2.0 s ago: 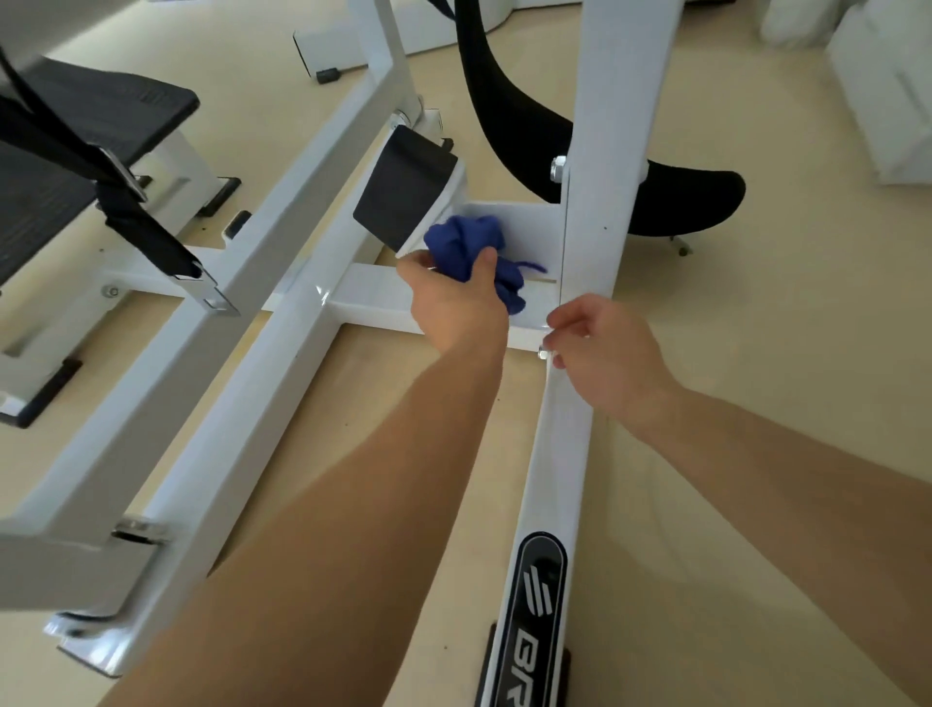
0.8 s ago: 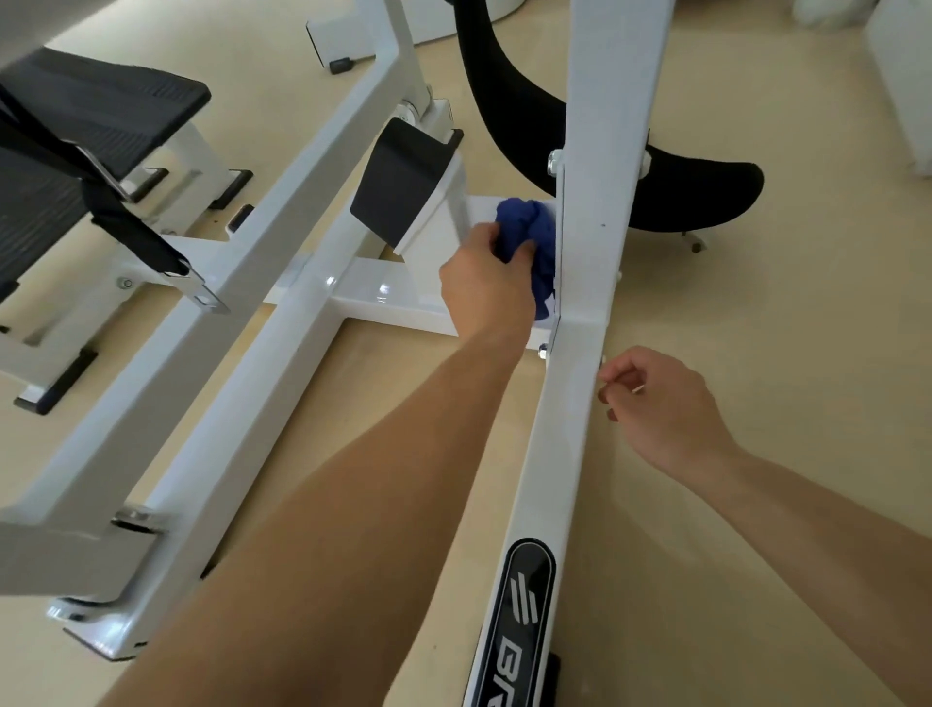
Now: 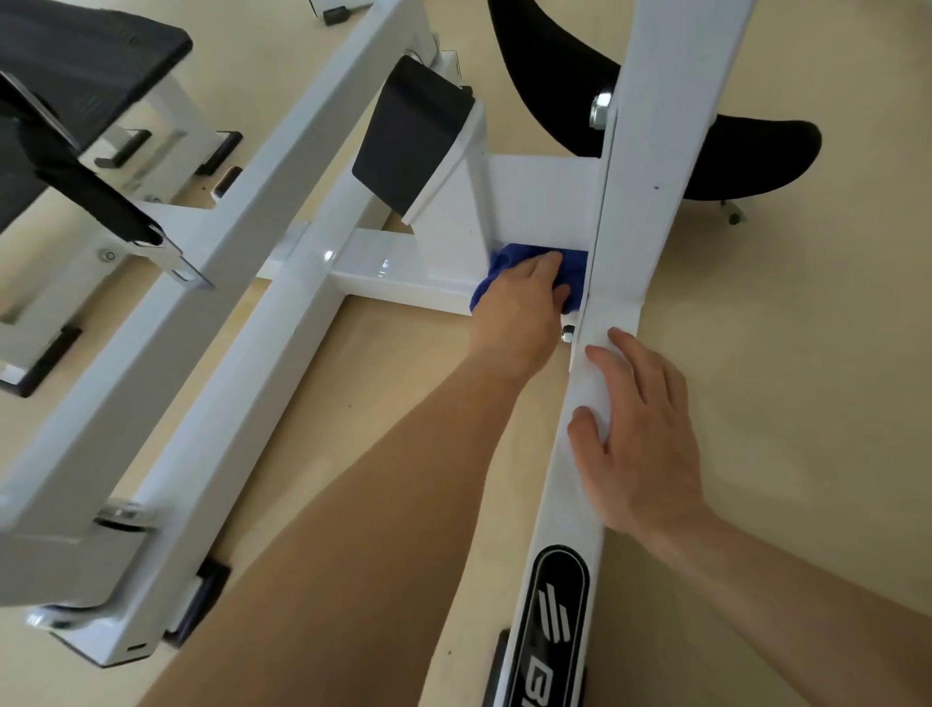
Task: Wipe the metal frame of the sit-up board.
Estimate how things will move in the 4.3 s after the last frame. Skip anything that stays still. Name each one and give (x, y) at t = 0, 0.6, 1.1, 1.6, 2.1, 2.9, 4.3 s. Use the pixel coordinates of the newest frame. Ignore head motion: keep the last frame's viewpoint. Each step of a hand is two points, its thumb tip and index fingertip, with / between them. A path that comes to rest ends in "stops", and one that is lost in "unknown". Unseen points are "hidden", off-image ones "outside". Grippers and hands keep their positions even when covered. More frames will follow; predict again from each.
blue towel: (533, 268) (534, 283) (389, 271) (394, 259) (380, 259) (373, 291) (548, 343)
left hand: (550, 282)/(553, 283) (534, 320)/(543, 308) (363, 269)/(362, 256) (388, 251)/(398, 245) (361, 256)/(359, 224) (345, 287)/(324, 272) (537, 327)/(539, 312)
right hand: (585, 407)/(593, 351) (586, 408)/(596, 354) (517, 417)/(532, 393) (517, 415)/(536, 406) (517, 414)/(533, 406) (518, 411)/(532, 409) (572, 391)/(556, 383)

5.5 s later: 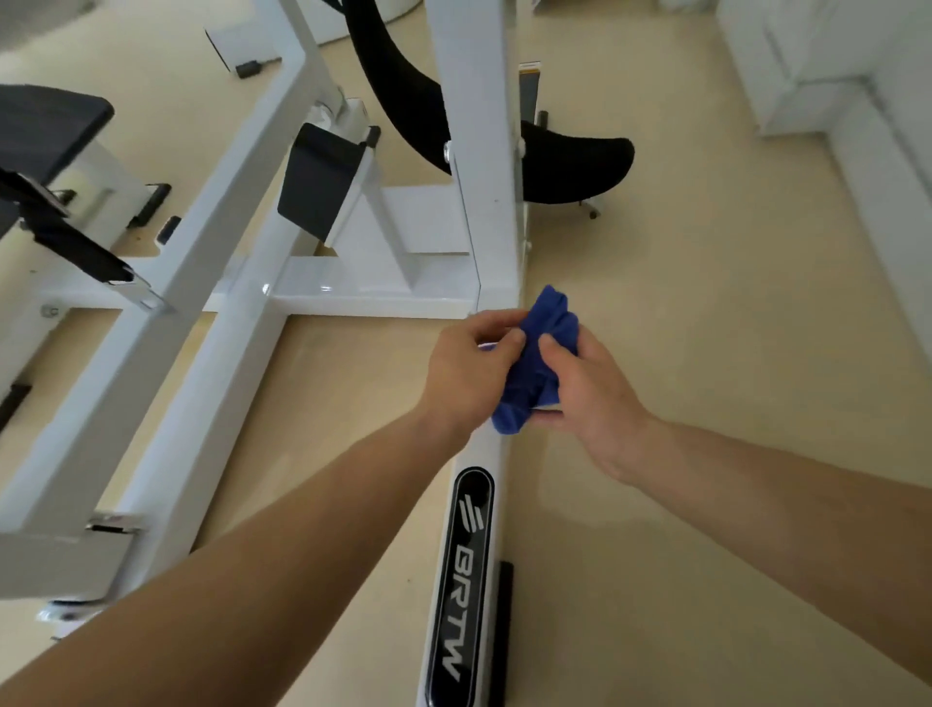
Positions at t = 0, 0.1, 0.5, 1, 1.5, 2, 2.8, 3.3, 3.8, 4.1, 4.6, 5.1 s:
blue towel: (533, 360) (559, 374) (526, 307) (516, 426) (494, 676) (510, 408) (518, 62) outside outside (524, 78) (530, 162) (526, 256)
left hand: (514, 337)/(532, 320) (516, 353)/(542, 343) (435, 347)/(450, 345) (453, 437)/(458, 424) (445, 526)/(447, 489) (421, 405)/(417, 380) (375, 107)/(391, 106) outside (415, 125)/(410, 103) (451, 183)/(444, 168) (447, 241)/(441, 234) (456, 271)/(454, 264)
right hand: (538, 345)/(527, 325) (566, 368)/(557, 330) (520, 303)/(513, 305) (518, 446)/(517, 407) (477, 706)/(472, 667) (506, 416)/(505, 389) (536, 34)/(522, 19) outside outside (518, 99)/(523, 59) (529, 168)/(524, 155) (527, 270)/(530, 242)

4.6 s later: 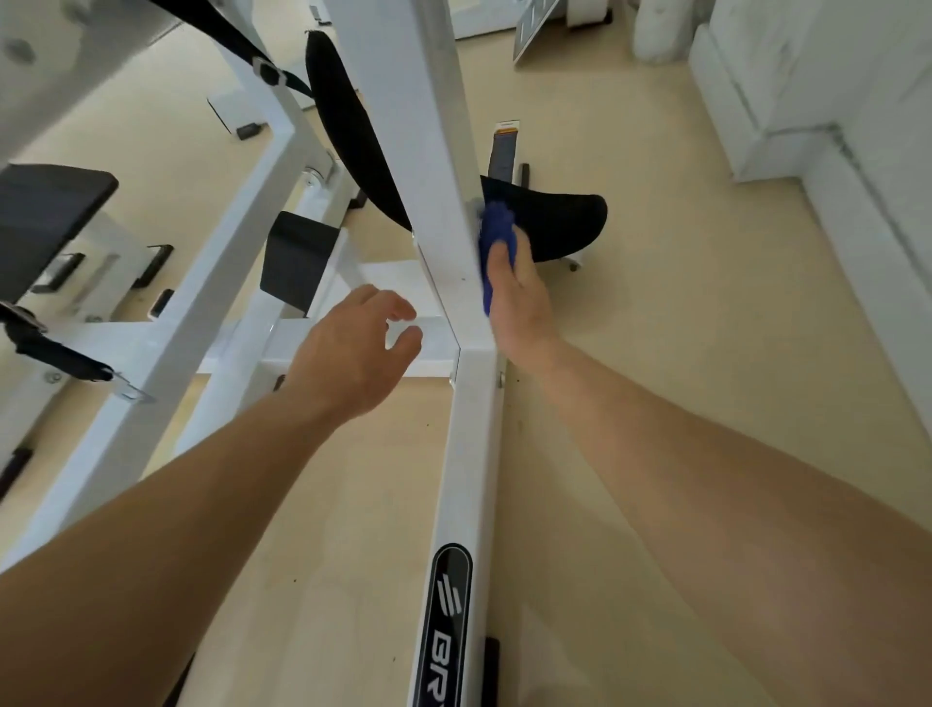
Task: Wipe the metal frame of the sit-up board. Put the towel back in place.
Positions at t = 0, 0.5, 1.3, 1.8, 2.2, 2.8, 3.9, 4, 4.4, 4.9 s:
blue towel: (497, 238) (501, 321) (504, 387) (498, 552) outside hidden hidden hidden hidden hidden
left hand: (415, 322)/(411, 313) (428, 346)/(427, 338) (429, 395)/(434, 390) (418, 547)/(427, 538) outside unknown
right hand: (494, 246)/(492, 229) (501, 336)/(505, 306) (506, 400)/(510, 368) (508, 566)/(488, 530) outside unknown

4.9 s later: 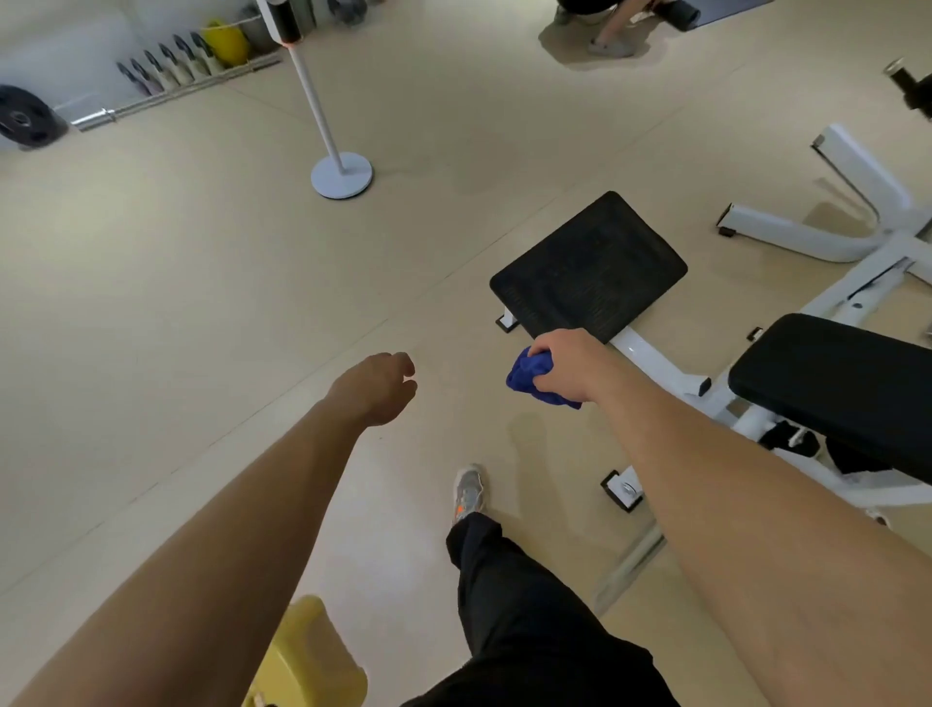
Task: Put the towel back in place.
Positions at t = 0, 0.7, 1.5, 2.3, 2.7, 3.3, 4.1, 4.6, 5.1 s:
blue towel: (532, 373) (530, 114) outside outside outside outside outside outside outside
left hand: (410, 378)/(407, 370) (448, 99)/(448, 102) outside outside outside outside outside outside outside
right hand: (538, 380)/(530, 361) (531, 114)/(532, 106) outside outside outside outside outside outside outside

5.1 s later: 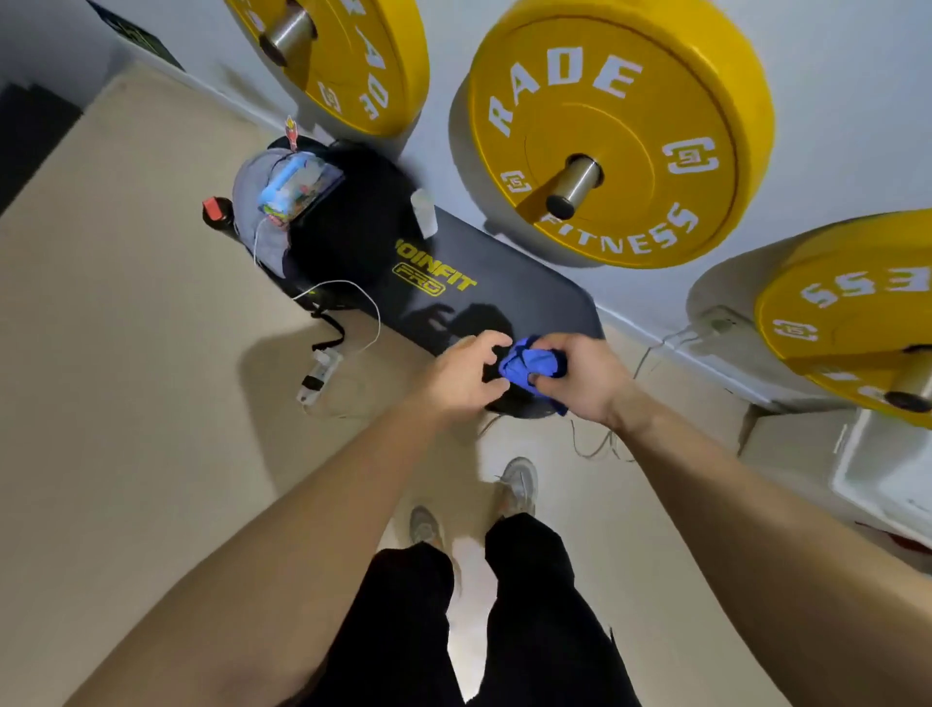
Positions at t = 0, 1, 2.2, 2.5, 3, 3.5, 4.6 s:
blue towel: (530, 366) (499, 353) (515, 269) (514, 319) (515, 338) stops
left hand: (504, 384)/(507, 348) (470, 351)/(469, 351) (477, 262)/(476, 258) (463, 347)/(463, 346) (469, 328)/(468, 327) (469, 315)/(468, 301) (458, 347)/(459, 341)
right hand: (535, 383)/(528, 360) (524, 347)/(526, 346) (554, 283)/(556, 276) (547, 363)/(541, 355) (565, 349)/(560, 341) (576, 319)/(583, 315) (485, 393)/(480, 382)

